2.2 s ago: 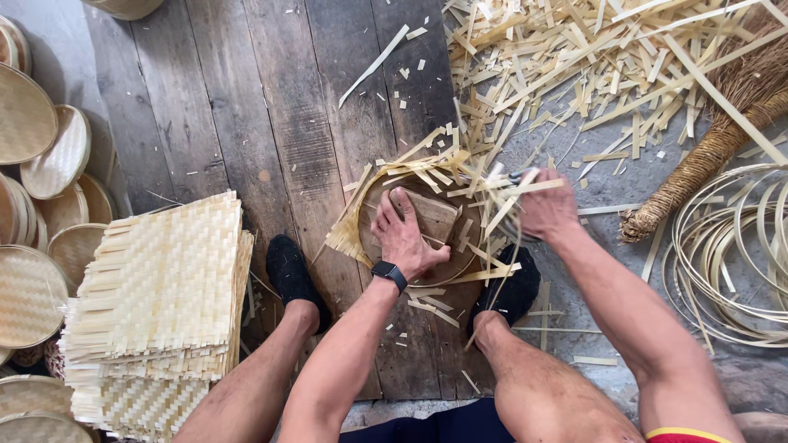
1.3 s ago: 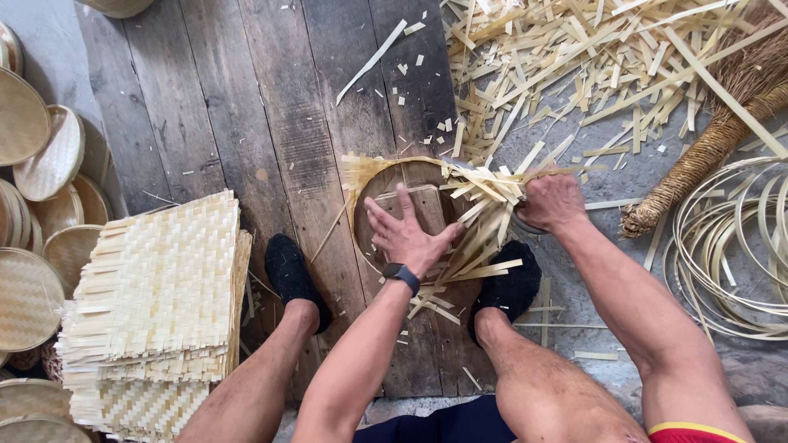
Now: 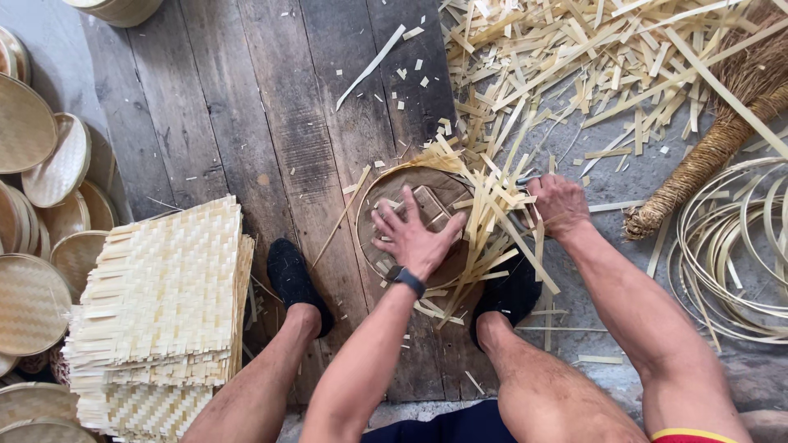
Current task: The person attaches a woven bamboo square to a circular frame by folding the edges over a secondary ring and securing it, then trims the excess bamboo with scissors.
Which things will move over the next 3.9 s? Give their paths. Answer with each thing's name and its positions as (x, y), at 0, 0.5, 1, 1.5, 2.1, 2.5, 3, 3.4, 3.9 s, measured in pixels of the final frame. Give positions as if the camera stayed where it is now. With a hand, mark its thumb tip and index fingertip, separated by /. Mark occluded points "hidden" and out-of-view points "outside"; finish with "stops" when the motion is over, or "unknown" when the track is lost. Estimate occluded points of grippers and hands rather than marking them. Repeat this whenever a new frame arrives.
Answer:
metal scissors: (527, 187) (519, 200) (510, 204) (504, 211) (599, 182) (587, 259) (582, 147) (582, 173) (582, 173)
round wooden mold with block handle: (416, 226) (416, 227) (411, 223) (410, 224) (400, 202) (403, 190) (421, 218) (433, 226) (433, 226)
round woven bamboo tray: (416, 224) (416, 227) (411, 223) (410, 224) (400, 202) (403, 190) (420, 220) (430, 223) (433, 229)
left hand: (460, 224)/(401, 183) (460, 247)/(431, 189) (449, 260)/(442, 198) (433, 275)/(449, 216) (442, 204)/(402, 164) (432, 212)/(368, 158) (431, 214)/(365, 218) (423, 159)/(410, 146) (433, 167)/(424, 166)
right hand: (525, 201)/(542, 193) (517, 202)/(530, 198) (516, 195)/(530, 186) (516, 191)/(523, 186) (583, 181)/(603, 205) (580, 276)/(596, 273) (583, 164)/(592, 172) (497, 215)/(497, 209) (483, 212)/(488, 212)

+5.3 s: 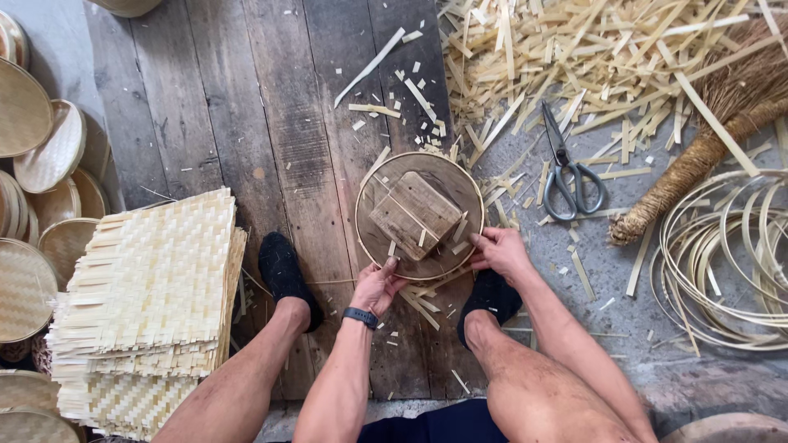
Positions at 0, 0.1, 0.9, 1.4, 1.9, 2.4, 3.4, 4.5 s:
round wooden mold with block handle: (419, 215) (417, 214) (443, 196) (450, 199) (456, 212) (501, 208) (451, 225) (372, 223)
round woven bamboo tray: (419, 215) (417, 215) (424, 186) (435, 184) (427, 201) (345, 194) outside hidden
woven bamboo square: (153, 271) (153, 271) (153, 271) (153, 271) (153, 271) (153, 271) (153, 271) (132, 281)
left hand: (392, 259)/(395, 258) (391, 257)/(393, 257) (419, 231)/(402, 198) (416, 208)/(408, 181) (401, 207)/(402, 179) (289, 222)/(301, 216) (407, 204)/(419, 208) (182, 246)/(185, 256)
right hand: (471, 236)/(468, 241) (472, 234)/(468, 236) (431, 232)/(483, 175) (433, 239)/(476, 183) (459, 247)/(474, 196) (538, 236)/(525, 209) (512, 228)/(485, 216) (469, 237)/(465, 234)

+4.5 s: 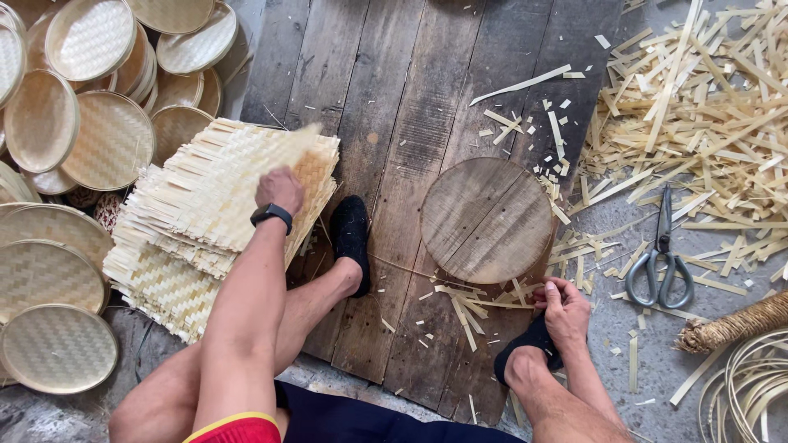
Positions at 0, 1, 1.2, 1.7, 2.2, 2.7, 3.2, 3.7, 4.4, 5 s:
woven bamboo square: (240, 182) (276, 72) (268, 169) (423, 113) (502, 208) (503, 207) (504, 204) (506, 198) (503, 197) (497, 194)
left hand: (292, 173)/(288, 182) (278, 137)/(282, 145) (299, 192)/(289, 191) (425, 191)/(414, 212) (437, 220)/(420, 202) (434, 218)/(428, 211) (438, 215)/(419, 185) (471, 275)/(507, 244) (472, 287)/(501, 249) (470, 284)/(501, 245)
right hand: (549, 284)/(544, 279) (567, 279)/(555, 278) (566, 282)/(555, 279) (586, 267)/(562, 263) (558, 255)/(562, 255) (556, 254)/(565, 256) (558, 251)/(568, 254) (557, 247)/(568, 252) (755, 394)/outside outside

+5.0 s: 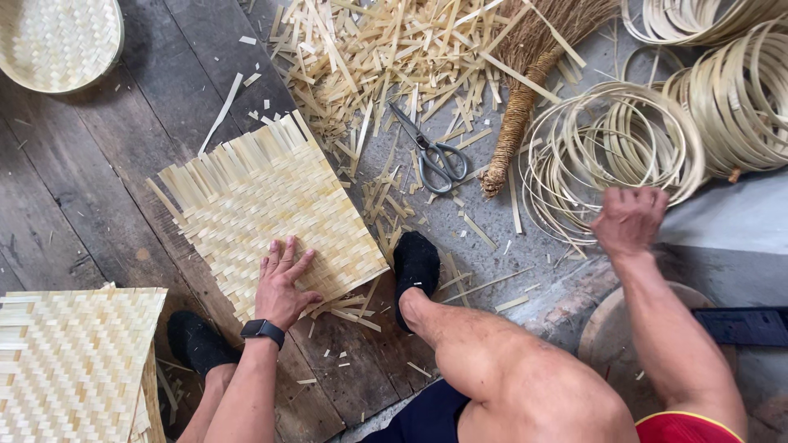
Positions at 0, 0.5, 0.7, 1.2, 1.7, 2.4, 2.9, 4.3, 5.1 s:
thin bamboo ring: (622, 154) (396, 127) (373, 267) (382, 315) (344, 255) (305, 261) (308, 259) (298, 220) (302, 219)
left hand: (321, 300)/(313, 251) (260, 190)/(291, 170) (248, 207)/(272, 198) (234, 249)/(289, 299) (204, 255)/(250, 250) (158, 239)/(174, 268) (178, 236)/(181, 261) (237, 254)/(228, 252) (245, 255)/(238, 250)
right hand: (611, 197)/(610, 200) (459, 247)/(450, 237) (370, 300)/(348, 268) (292, 316)/(273, 308) (288, 200)/(294, 177) (325, 172)/(316, 203) (339, 167)/(372, 199) (348, 188)/(344, 168) (353, 191)/(353, 179)

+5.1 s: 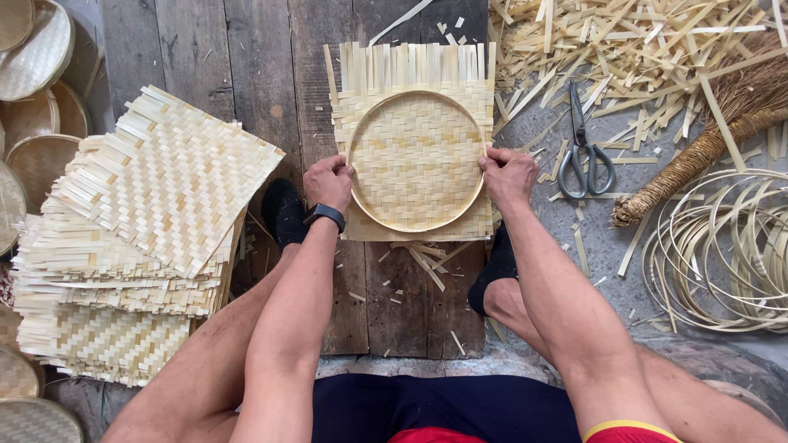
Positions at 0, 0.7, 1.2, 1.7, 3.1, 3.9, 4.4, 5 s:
woven bamboo square: (415, 144) (415, 144) (415, 144) (413, 146) (416, 142) (413, 156) (409, 170) (390, 159)
thin bamboo ring: (416, 160) (414, 162) (417, 163) (415, 170) (416, 161) (412, 167) (409, 178) (390, 159)
left hand: (349, 166)/(345, 158) (348, 168)/(344, 161) (351, 170)/(345, 165) (350, 174)/(345, 169) (414, 88)/(401, 106) (393, 77)/(386, 87) (367, 110)/(365, 136) (294, 162)/(290, 164)
right hand: (482, 159)/(488, 148) (482, 163)/(487, 155) (481, 163)/(487, 154) (475, 164)/(484, 157) (426, 94)/(427, 94) (454, 97)/(452, 131) (452, 106)/(452, 128) (617, 126)/(623, 126)

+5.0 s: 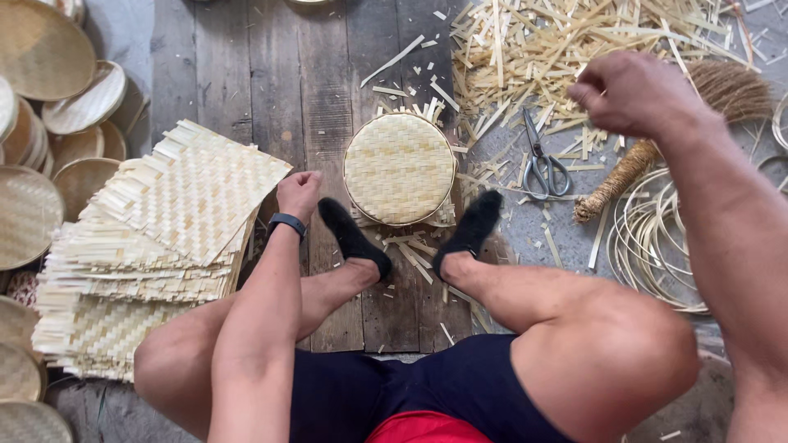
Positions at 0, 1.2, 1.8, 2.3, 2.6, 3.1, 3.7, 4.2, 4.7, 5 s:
metal scissors: (539, 159) (539, 159) (556, 180) (529, 189) (496, 168) (489, 163) (496, 175) (488, 167) (479, 161) (493, 167)
round wooden mold with block handle: hidden (431, 170) (433, 170) (431, 174) (430, 173) (430, 177) (429, 180) (434, 184) (428, 183) (427, 186)
woven bamboo square: (399, 169) (429, 178) (433, 174) (433, 177) (430, 177) (428, 181) (423, 186) (429, 190) (422, 190) (422, 190)
thin bamboo ring: (399, 169) (429, 178) (430, 178) (429, 181) (428, 180) (428, 183) (427, 185) (432, 190) (426, 189) (425, 192)
left hand: (317, 174)/(314, 177) (370, 149)/(374, 150) (453, 191)/(429, 132) (452, 205)/(421, 138) (450, 201)/(423, 136) (440, 208)/(431, 140) (426, 218)/(445, 151) (456, 209)/(436, 150) (442, 215)/(442, 152) (457, 182)/(403, 154)
right hand: (571, 95)/(581, 99) (494, 174)/(479, 178) (551, 212)/(565, 203) (519, 198)/(541, 195) (497, 184)/(518, 175) (499, 170)/(511, 167) (506, 177)/(522, 182) (500, 183)/(514, 173) (500, 171)/(507, 168) (499, 180)/(517, 175)

